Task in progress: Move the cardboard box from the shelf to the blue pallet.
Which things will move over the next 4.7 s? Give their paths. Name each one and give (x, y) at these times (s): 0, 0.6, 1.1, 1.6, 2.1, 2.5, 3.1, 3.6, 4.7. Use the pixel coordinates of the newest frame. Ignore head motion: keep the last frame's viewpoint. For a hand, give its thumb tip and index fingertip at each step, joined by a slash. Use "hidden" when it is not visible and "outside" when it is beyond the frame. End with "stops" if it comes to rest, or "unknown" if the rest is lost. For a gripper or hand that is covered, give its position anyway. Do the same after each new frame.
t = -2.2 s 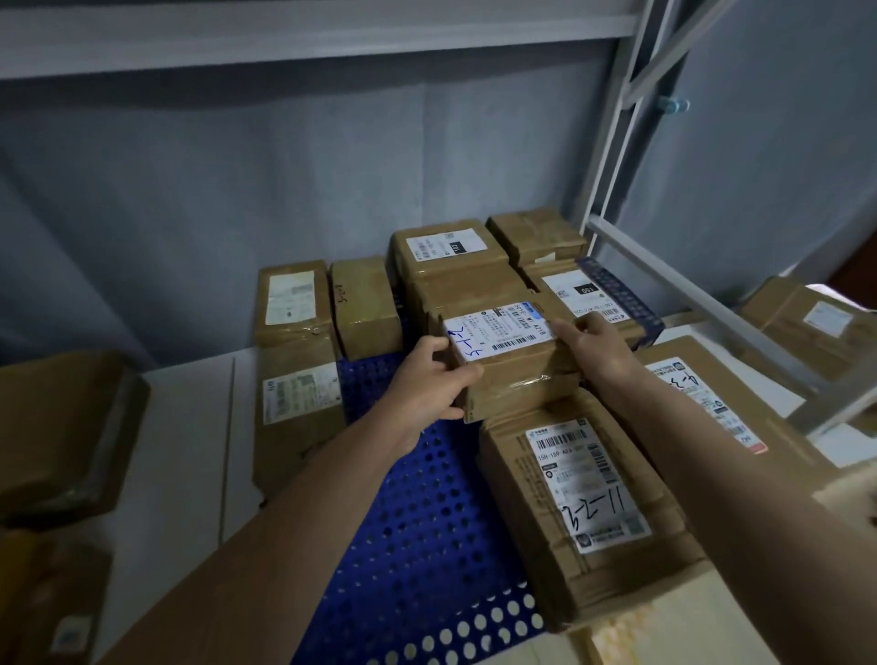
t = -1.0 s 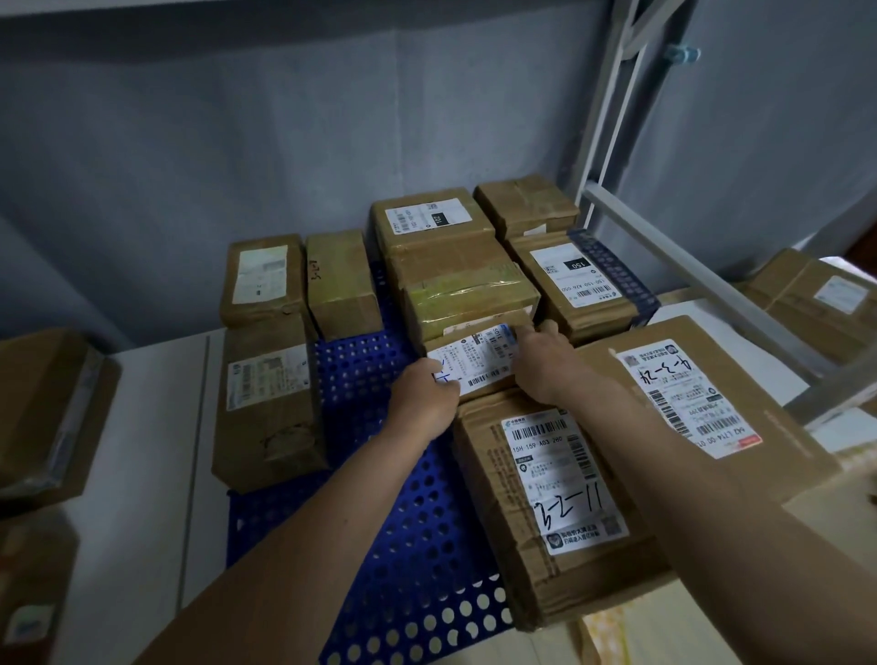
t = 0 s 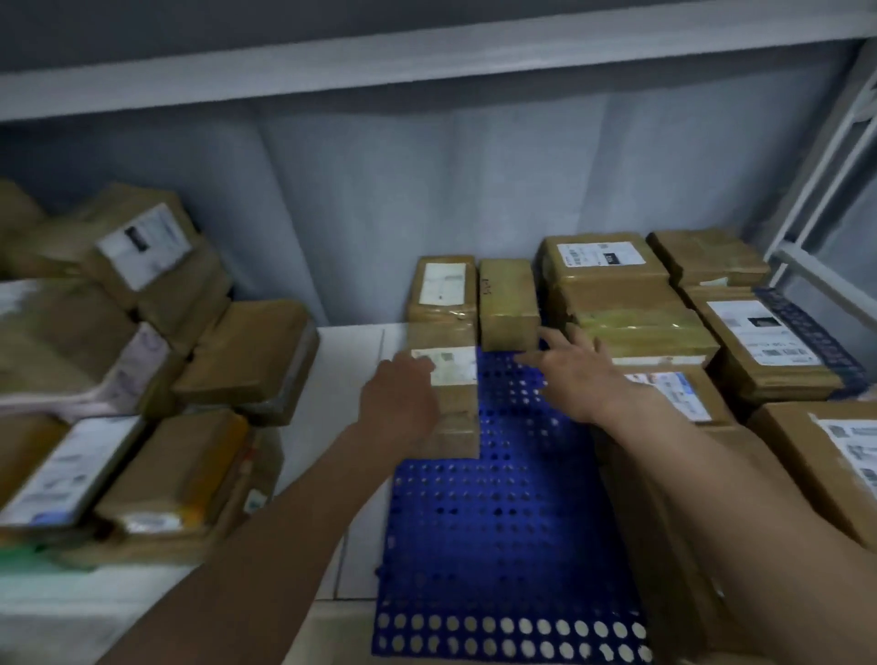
plain brown box with patterned tape: (254, 357) (254, 357) (269, 347) (282, 350) (327, 362) (334, 362) (370, 289) (528, 319) (526, 379)
left hand: (429, 381)/(432, 361) (186, 411)/(189, 399) (206, 374)/(189, 360) (231, 383)/(211, 365) (258, 408)/(248, 368) (265, 406)/(260, 365) (309, 344)/(299, 295) (491, 386)/(473, 331) (509, 434)/(476, 376)
right hand: (551, 380)/(512, 349) (317, 381)/(282, 340) (241, 393)/(266, 350) (235, 384)/(278, 355) (276, 378)/(323, 360) (278, 381)/(321, 360) (315, 325)/(363, 286) (501, 362)/(557, 321) (545, 420)/(563, 387)

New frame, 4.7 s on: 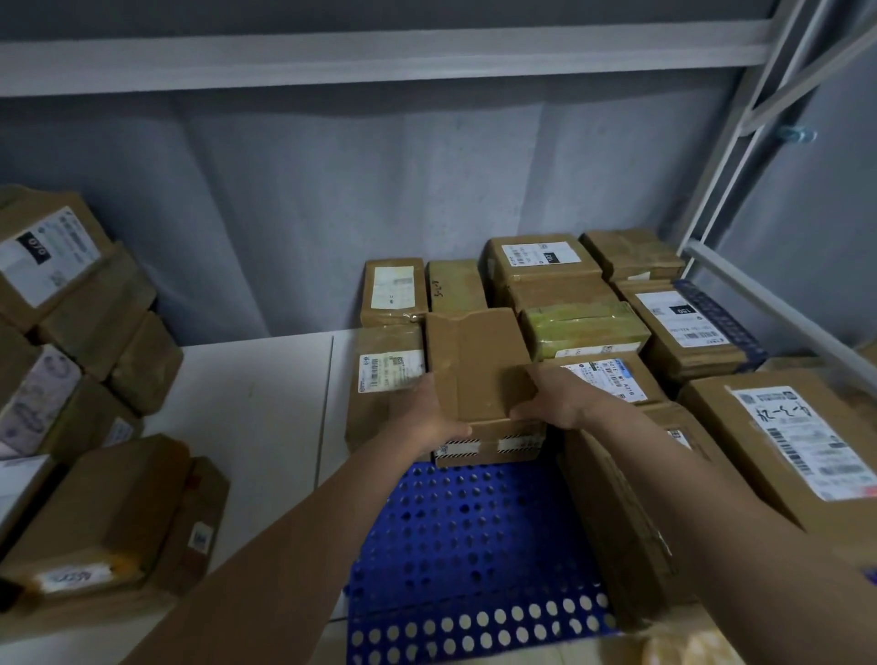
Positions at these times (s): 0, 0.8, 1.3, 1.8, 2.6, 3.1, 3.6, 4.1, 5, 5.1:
plain brown box with patterned tape: (480, 377) (482, 368) (484, 350) stops
left hand: (474, 431)/(436, 377) (472, 426)/(440, 368) (339, 432)/(317, 389) (215, 504)/(194, 464) outside outside outside outside outside outside
right hand: (507, 414)/(520, 381) (534, 408)/(502, 376) (422, 429)/(396, 378) (275, 489)/(231, 422) outside outside outside outside outside outside

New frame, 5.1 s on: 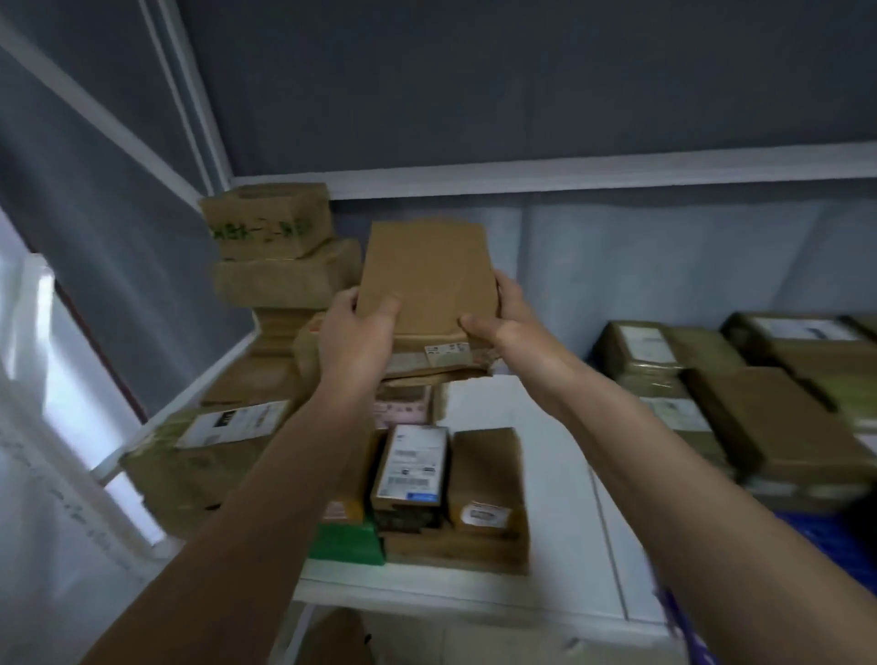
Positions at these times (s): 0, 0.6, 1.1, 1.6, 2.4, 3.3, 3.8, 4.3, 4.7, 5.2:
wide flat brown box: (429, 292) (743, 418) (765, 526) (737, 562) stops
box with red stickers and white label: (312, 346) (312, 346) (312, 346) (312, 346) (312, 346) (312, 346) (312, 346) (377, 353) (441, 336) (700, 382)
left hand: (392, 287)/(379, 285) (787, 441)/(708, 408) (838, 559)/(721, 496) (805, 595)/(718, 539) (685, 561)/(646, 523) (370, 490)/(350, 472) (323, 404)/(298, 374) (333, 372)/(316, 344) (398, 350)/(372, 321) (667, 361)/(609, 352)
right hand: (455, 316)/(472, 268) (849, 451)/(845, 414) outside/(867, 518) (841, 593)/(823, 549) (748, 553)/(739, 500) (393, 509)/(398, 446) (393, 385)/(422, 363) (383, 381)/(408, 349) (481, 379)/(499, 354) (781, 444)/(830, 419)

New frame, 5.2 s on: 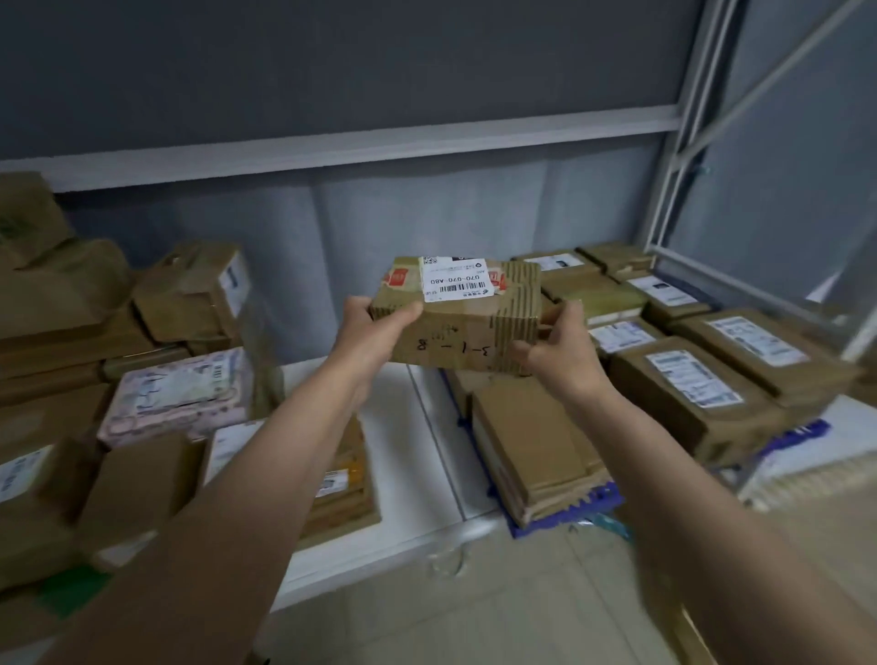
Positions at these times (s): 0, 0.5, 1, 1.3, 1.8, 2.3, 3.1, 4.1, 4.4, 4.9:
box with red stickers and white label: (459, 313) (605, 346) (611, 380) (600, 399) (594, 413) (589, 413) (596, 408) stops
box with green YBK lettering: (27, 217) (27, 217) (27, 217) (27, 217) (27, 217) (27, 217) (27, 217) (27, 217) (27, 217) outside
left hand: (423, 300)/(389, 303) (560, 297)/(555, 299) (586, 325)/(581, 325) (604, 359)/(578, 348) (600, 378)/(570, 362) (597, 379)/(572, 360) (401, 400)/(385, 380) outside outside outside
right hand: (510, 344)/(536, 317) (655, 410)/(694, 357) (655, 436)/(691, 361) (638, 449)/(653, 385) (629, 458)/(643, 409) (635, 455)/(639, 406) (470, 412)/(458, 359) (101, 352)/(98, 294) outside/(1, 223) outside/(15, 207)

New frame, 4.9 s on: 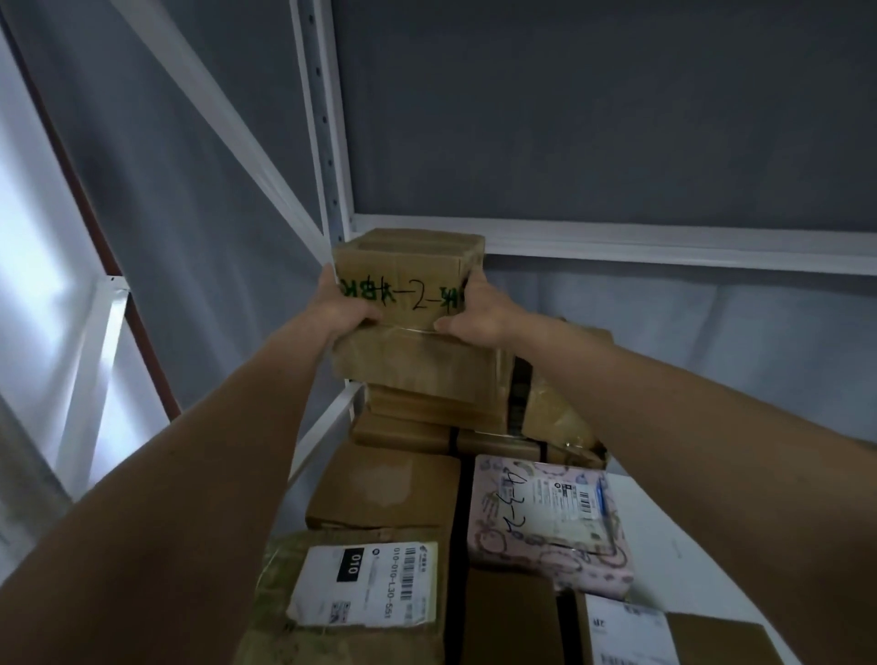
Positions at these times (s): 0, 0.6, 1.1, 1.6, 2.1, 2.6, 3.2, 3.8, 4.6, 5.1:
box with green YBK lettering: (408, 278) (508, 259) (777, 335) outside outside outside outside stops
left hand: (386, 319)/(355, 270) (476, 301)/(445, 260) (742, 384)/(721, 339) outside outside outside/(865, 406) outside outside/(858, 439) (822, 485)/(772, 459) (638, 473)/(592, 442)
right hand: (431, 322)/(466, 272) (548, 314)/(581, 244) (860, 409)/(860, 345) outside outside outside outside outside (864, 501)/(834, 422) (701, 488)/(682, 410)

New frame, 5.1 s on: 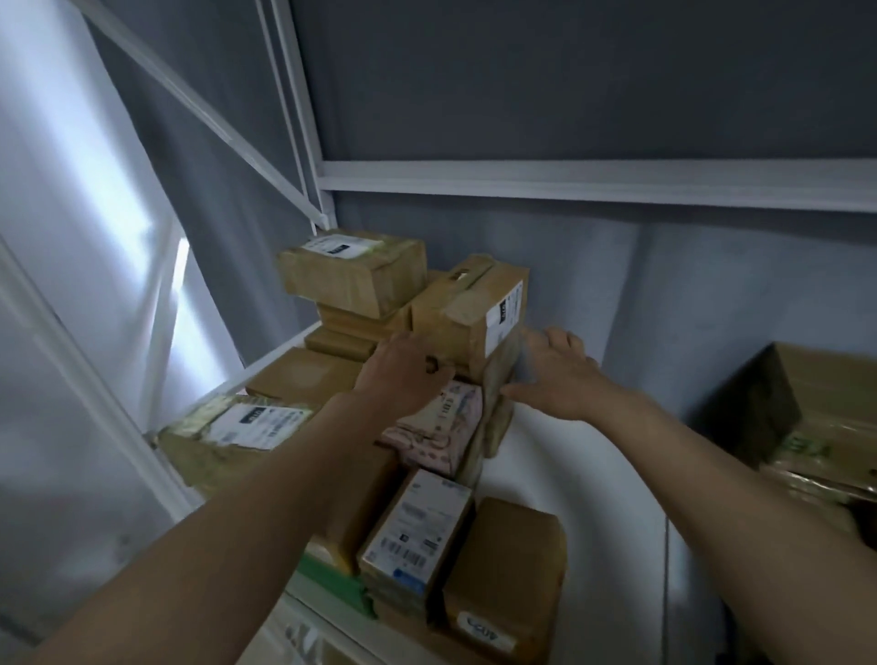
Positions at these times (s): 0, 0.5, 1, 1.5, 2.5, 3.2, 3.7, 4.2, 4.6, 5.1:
taped box with 070 side label: (470, 310) (473, 311) (488, 297) (641, 343) outside outside outside outside hidden hidden
left hand: (451, 372)/(434, 349) (446, 352)/(425, 318) (469, 351)/(454, 303) (619, 414)/(593, 355) outside/(826, 568) outside/(828, 581) (743, 546)/(716, 468) (494, 462)/(480, 426) (362, 402)/(361, 365) (309, 311)/(289, 277)
right hand: (498, 388)/(518, 329) (461, 318)/(489, 325) (464, 316)/(494, 307) (661, 365)/(680, 366) outside outside (823, 555)/(815, 479) (571, 469)/(554, 392) (445, 399)/(432, 331) (352, 322)/(403, 254)

